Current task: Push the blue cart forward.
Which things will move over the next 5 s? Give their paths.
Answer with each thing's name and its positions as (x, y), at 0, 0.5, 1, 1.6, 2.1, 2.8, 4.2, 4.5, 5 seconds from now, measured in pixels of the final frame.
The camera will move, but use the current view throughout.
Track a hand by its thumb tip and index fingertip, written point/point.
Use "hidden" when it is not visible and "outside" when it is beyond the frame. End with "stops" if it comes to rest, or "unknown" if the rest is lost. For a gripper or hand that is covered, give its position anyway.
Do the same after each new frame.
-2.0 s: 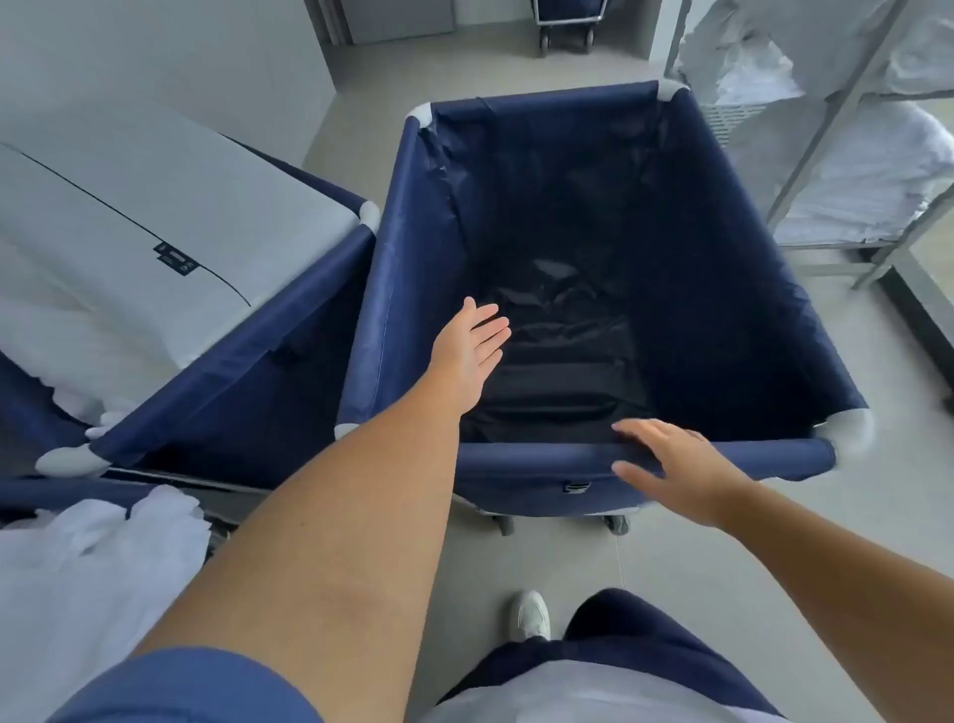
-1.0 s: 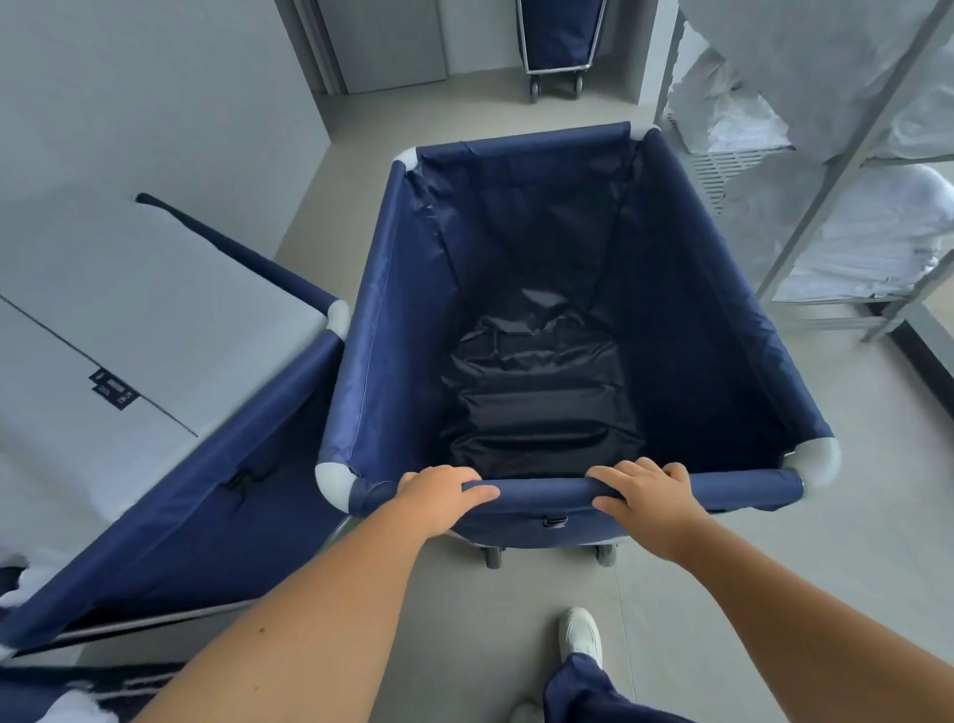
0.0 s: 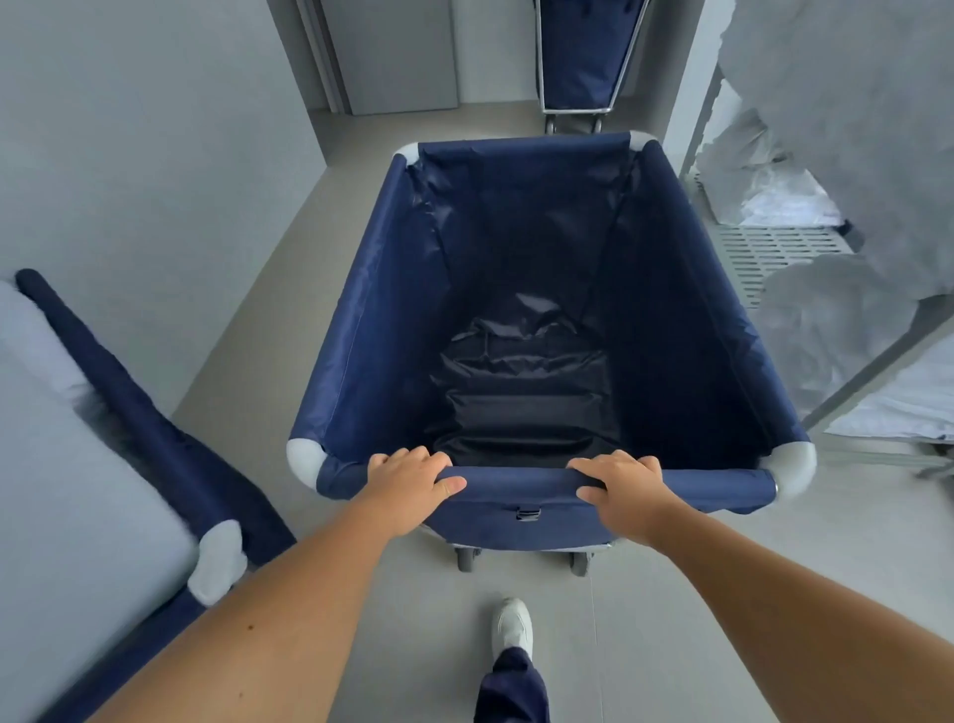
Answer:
empty blue laundry cart: (540, 340) (536, 237) (537, 174) (535, 120) (514, 89) (501, 63) (509, 23) (507, 17) (500, 8)
left hand: (456, 471)/(441, 473) (473, 346)/(474, 351) (479, 264)/(483, 269) (494, 188)/(488, 202) (468, 154)/(474, 152) (468, 114)/(468, 122) (483, 69)/(482, 78) (485, 63)/(483, 73) (481, 48)/(479, 57)
right hand: (583, 476)/(565, 458) (589, 341)/(574, 336) (576, 252)/(564, 253) (567, 187)/(558, 189) (541, 142)/(533, 144) (526, 111)/(520, 113) (530, 65)/(525, 68) (530, 60)/(526, 63) (522, 44)/(516, 47)

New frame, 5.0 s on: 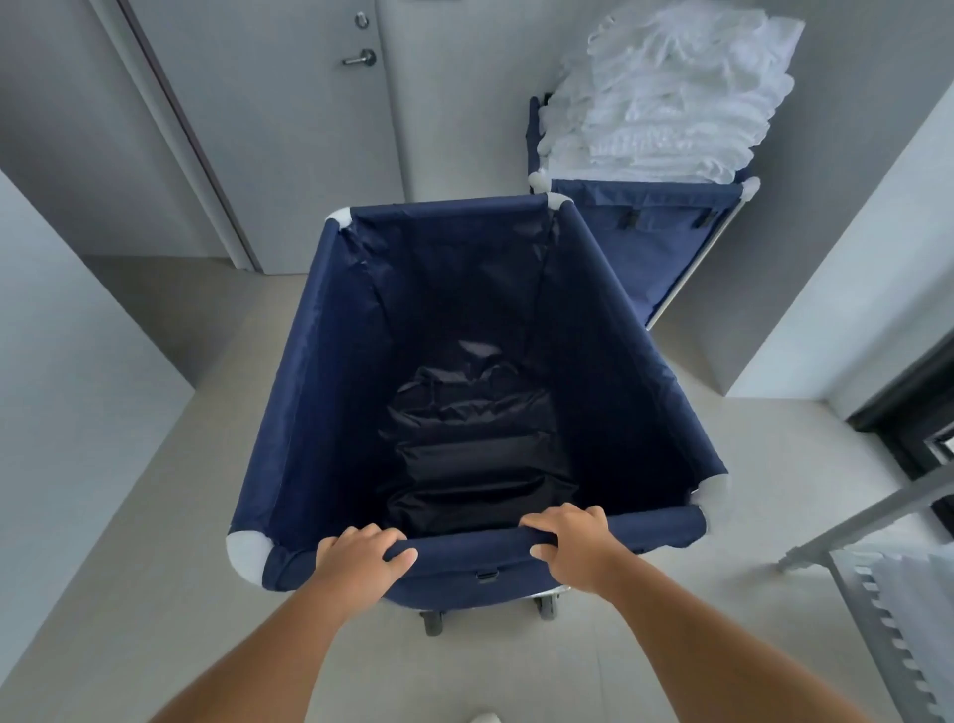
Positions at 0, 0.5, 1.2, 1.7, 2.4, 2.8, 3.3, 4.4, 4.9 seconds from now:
empty blue laundry cart: (468, 400) (452, 359) (440, 353) (428, 320) (416, 250) (414, 210) (407, 188) (396, 146) (406, 143)
left hand: (409, 541)/(407, 535) (394, 482)/(396, 484) (399, 470)/(398, 477) (379, 426)/(380, 430) (348, 338)/(348, 339) (352, 285)/(356, 286) (351, 251)/(354, 249) (355, 201)/(358, 204) (368, 201)/(371, 203)
right hand: (536, 533)/(519, 521) (507, 480)/(495, 459) (504, 458)/(488, 441) (482, 416)/(469, 403) (436, 330)/(428, 322) (426, 281)/(421, 275) (416, 244)/(414, 240) (408, 193)/(407, 192) (418, 193)/(418, 192)

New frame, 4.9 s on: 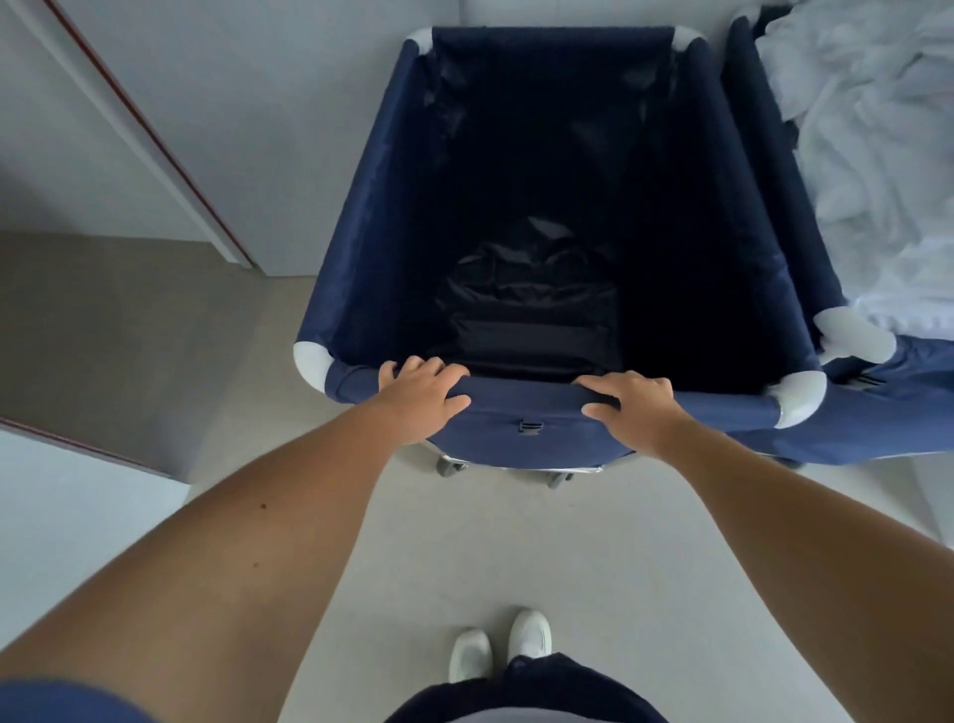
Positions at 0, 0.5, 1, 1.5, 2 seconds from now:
empty blue laundry cart: (555, 246) (562, 245) (567, 238) (552, 236) (546, 298)
left hand: (461, 390)/(462, 373) (458, 387)/(461, 373) (457, 386)/(460, 374) (414, 393)/(419, 380) (427, 387)/(420, 331)
right hand: (587, 396)/(576, 371) (586, 393)/(571, 372) (584, 394)/(570, 372) (545, 410)/(531, 385) (562, 413)/(572, 354)

